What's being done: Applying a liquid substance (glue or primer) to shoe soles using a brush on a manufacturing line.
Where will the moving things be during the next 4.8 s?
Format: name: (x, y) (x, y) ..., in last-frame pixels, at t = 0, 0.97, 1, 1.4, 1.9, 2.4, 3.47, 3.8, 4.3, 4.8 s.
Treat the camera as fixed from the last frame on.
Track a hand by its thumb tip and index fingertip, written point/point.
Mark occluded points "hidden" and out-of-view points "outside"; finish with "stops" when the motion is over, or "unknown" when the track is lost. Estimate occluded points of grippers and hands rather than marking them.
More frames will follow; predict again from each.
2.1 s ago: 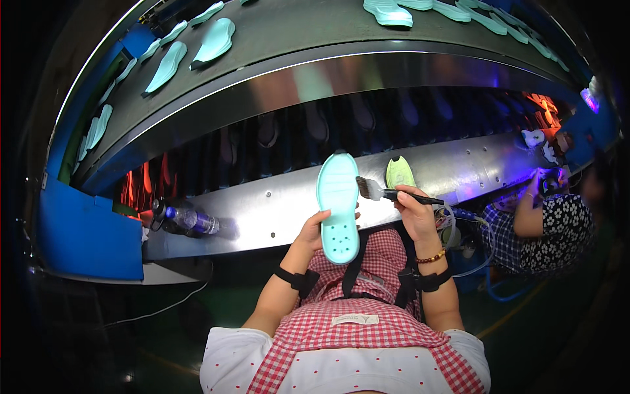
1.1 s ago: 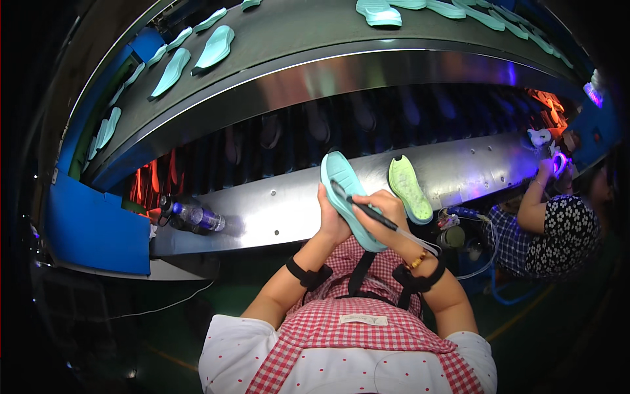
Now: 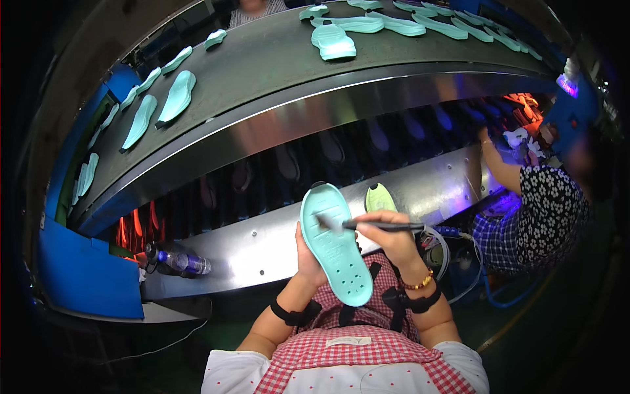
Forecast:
black-handled glue brush with tube: (369, 226) (371, 257) (371, 265) (390, 255) (379, 266) (371, 258) (378, 260) (382, 268) (401, 279) (381, 265)
turquoise shoe sole: (335, 243) (297, 225) (295, 229) (279, 225) (282, 225) (285, 223) (329, 186) (362, 227) (347, 251) (321, 249)
left hand: (298, 223)/(343, 217) (254, 232)/(299, 199) (249, 235)/(293, 199) (228, 235)/(274, 192) (229, 238)/(277, 195) (232, 232)/(276, 192) (288, 215)/(329, 205) (322, 232)/(348, 224) (307, 239)/(329, 245) (279, 221)/(330, 212)
right hand: (360, 227)/(356, 217) (365, 266)/(358, 254) (364, 275)/(356, 263) (375, 267)/(368, 257) (371, 278)/(361, 268) (365, 270)/(357, 258) (367, 266)/(359, 253) (378, 285)/(367, 277) (396, 284)/(387, 278) (375, 274)/(371, 261)

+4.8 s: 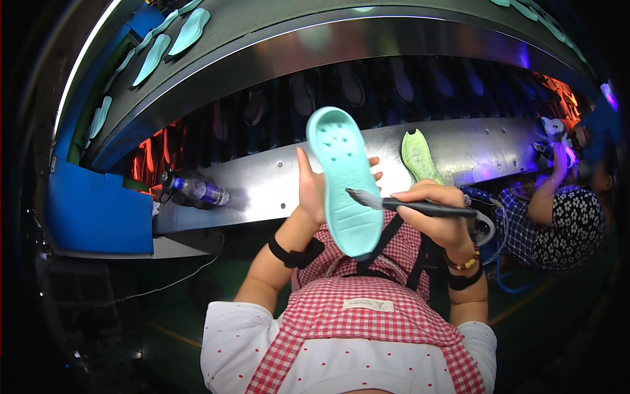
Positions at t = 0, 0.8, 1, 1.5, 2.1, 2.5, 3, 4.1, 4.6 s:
black-handled glue brush with tube: (411, 206) (394, 250) (407, 228) (414, 214) (397, 220) (405, 211) (423, 238) (441, 163) (442, 176)
turquoise shoe sole: (345, 181) (343, 181) (337, 169) (331, 156) (352, 129) (354, 116) (398, 184) (382, 173) (304, 25)
left hand: (304, 146)/(360, 142) (293, 159)/(352, 139) (281, 158)/(341, 133) (270, 141)/(336, 112) (307, 153)/(348, 131) (301, 144)/(342, 123) (367, 163)/(388, 173) (357, 167)/(379, 173) (268, 26)/(319, 13)
right hand: (404, 215)/(402, 199) (385, 248)/(378, 238) (402, 233)/(398, 219) (416, 220)/(410, 208) (395, 221)/(390, 207) (401, 220)/(395, 206) (418, 247)/(405, 241) (433, 161)/(431, 154) (456, 185)/(451, 173)

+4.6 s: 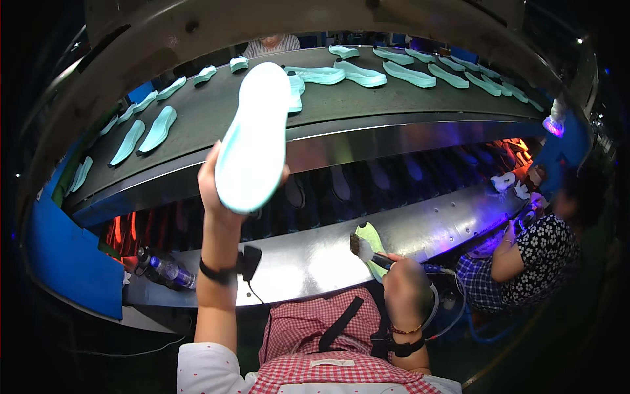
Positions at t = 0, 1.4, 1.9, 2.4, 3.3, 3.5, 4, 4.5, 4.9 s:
black-handled glue brush with tube: (382, 260) (406, 268) (406, 265) (410, 257) (346, 253) (328, 253) (341, 252) (345, 287) (348, 272)
turquoise shoe sole: (255, 138) (192, 115) stops
turquoise shoe sole: (294, 93) (300, 75) (354, 82) (299, 141) (323, 279) (322, 276) (308, 269) (289, 259) (269, 247)
left hand: (224, 144)/(265, 130) (301, 91)/(295, 84) (345, 93)/(334, 91) (263, 179)/(270, 163) (286, 260)/(333, 256) (281, 262)/(319, 251) (270, 248)/(310, 241) (249, 247)/(296, 233) (223, 243)/(267, 217)
right hand: (395, 265)/(390, 255) (410, 268)/(405, 264) (406, 267)/(405, 259) (411, 259)/(410, 252) (343, 254)/(340, 247) (319, 257)/(318, 248) (334, 258)/(330, 249) (339, 298)/(330, 289) (343, 281)/(337, 269)

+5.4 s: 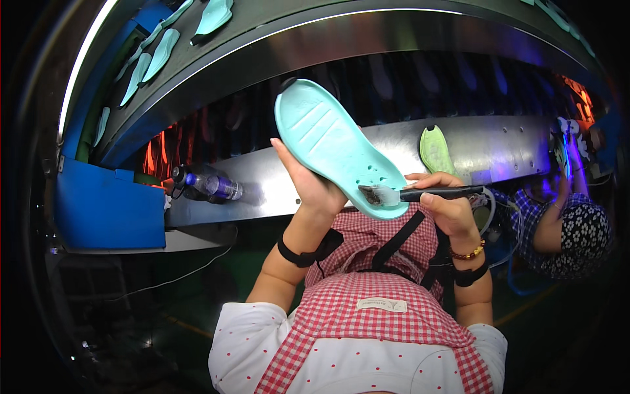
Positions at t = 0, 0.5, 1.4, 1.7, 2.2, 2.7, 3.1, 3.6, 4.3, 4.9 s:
black-handled glue brush with tube: (421, 194) (416, 189) (418, 202) (418, 206) (419, 202) (418, 206) (403, 198) (410, 188) (422, 214) (427, 251)
turquoise shoe sole: (337, 149) (351, 134) (350, 157) (355, 156) (352, 134) (356, 143) (334, 136) (366, 138) (367, 133) (413, 175)
left hand: (276, 143)/(322, 112) (339, 156)/(347, 131) (318, 103)/(316, 104) (317, 106)/(320, 102) (286, 176)/(364, 127) (316, 174)/(376, 147) (308, 165)/(352, 143) (338, 164)/(376, 140) (323, 151)/(376, 142) (374, 165)/(399, 176)

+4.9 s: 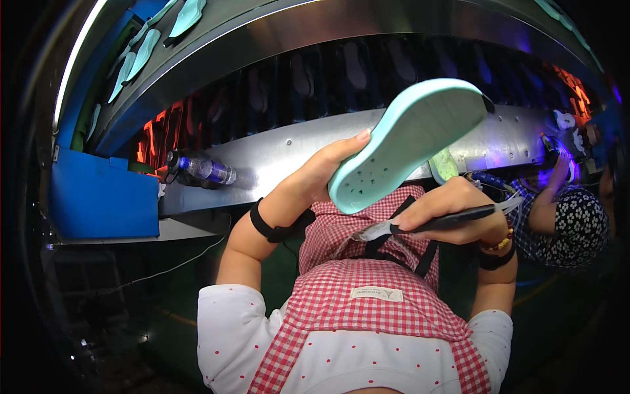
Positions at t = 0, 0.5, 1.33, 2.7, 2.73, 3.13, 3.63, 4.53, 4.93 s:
black-handled glue brush with tube: (425, 223) (425, 228) (430, 239) (408, 213) (410, 220) (402, 190) (409, 190) (412, 213) (431, 213)
turquoise shoe sole: (406, 144) (393, 182) (336, 164) (322, 139) (322, 139) (350, 115) (342, 105) (398, 140) (392, 175)
left hand: (364, 131)/(391, 146) (360, 159)/(380, 173) (307, 140)/(351, 124) (260, 136)/(327, 99) (259, 136)/(327, 98) (298, 144)/(355, 117) (293, 137)/(344, 107) (352, 130)/(381, 135) (367, 159)/(381, 164)
right hand: (415, 227)/(407, 214) (423, 236)/(417, 228) (423, 247)/(426, 233) (406, 223)/(397, 208) (403, 231)/(394, 216) (402, 195)/(392, 181) (397, 201)/(393, 181) (408, 222)/(399, 214) (427, 219)/(410, 214)

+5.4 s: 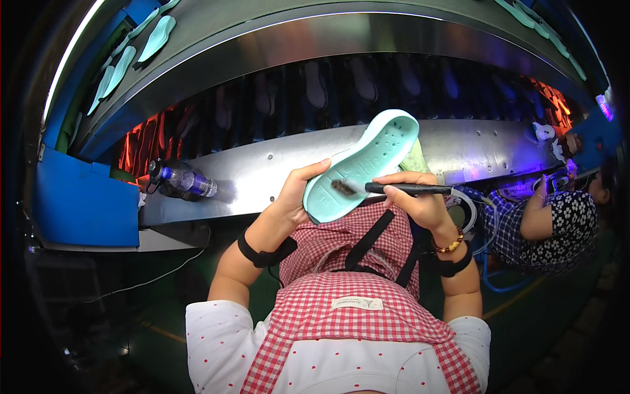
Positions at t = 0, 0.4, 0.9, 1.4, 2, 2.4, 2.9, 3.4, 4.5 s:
black-handled glue brush with tube: (392, 188) (393, 150) (356, 191) (426, 174) (418, 171) (412, 173) (421, 178) (441, 170) (395, 162)
turquoise shoe sole: (362, 165) (354, 164) (345, 151) (252, 40) (200, 3) stops
turquoise shoe sole: hidden hidden hidden outside outside outside outside (333, 46) (361, 178)
left hand: (328, 161)/(350, 164) (335, 164)/(356, 162) (324, 152)/(344, 152) (210, 57)/(263, 39) outside outside outside (305, 106)/(317, 81) (318, 158)/(370, 150)
right hand: (387, 194)/(378, 182) (390, 150)/(392, 137) (351, 198)/(351, 179) (458, 172)/(433, 166) (444, 170)/(425, 166) (436, 172)/(419, 170) (427, 181)/(422, 174) (439, 170)/(438, 161) (392, 163)/(386, 155)

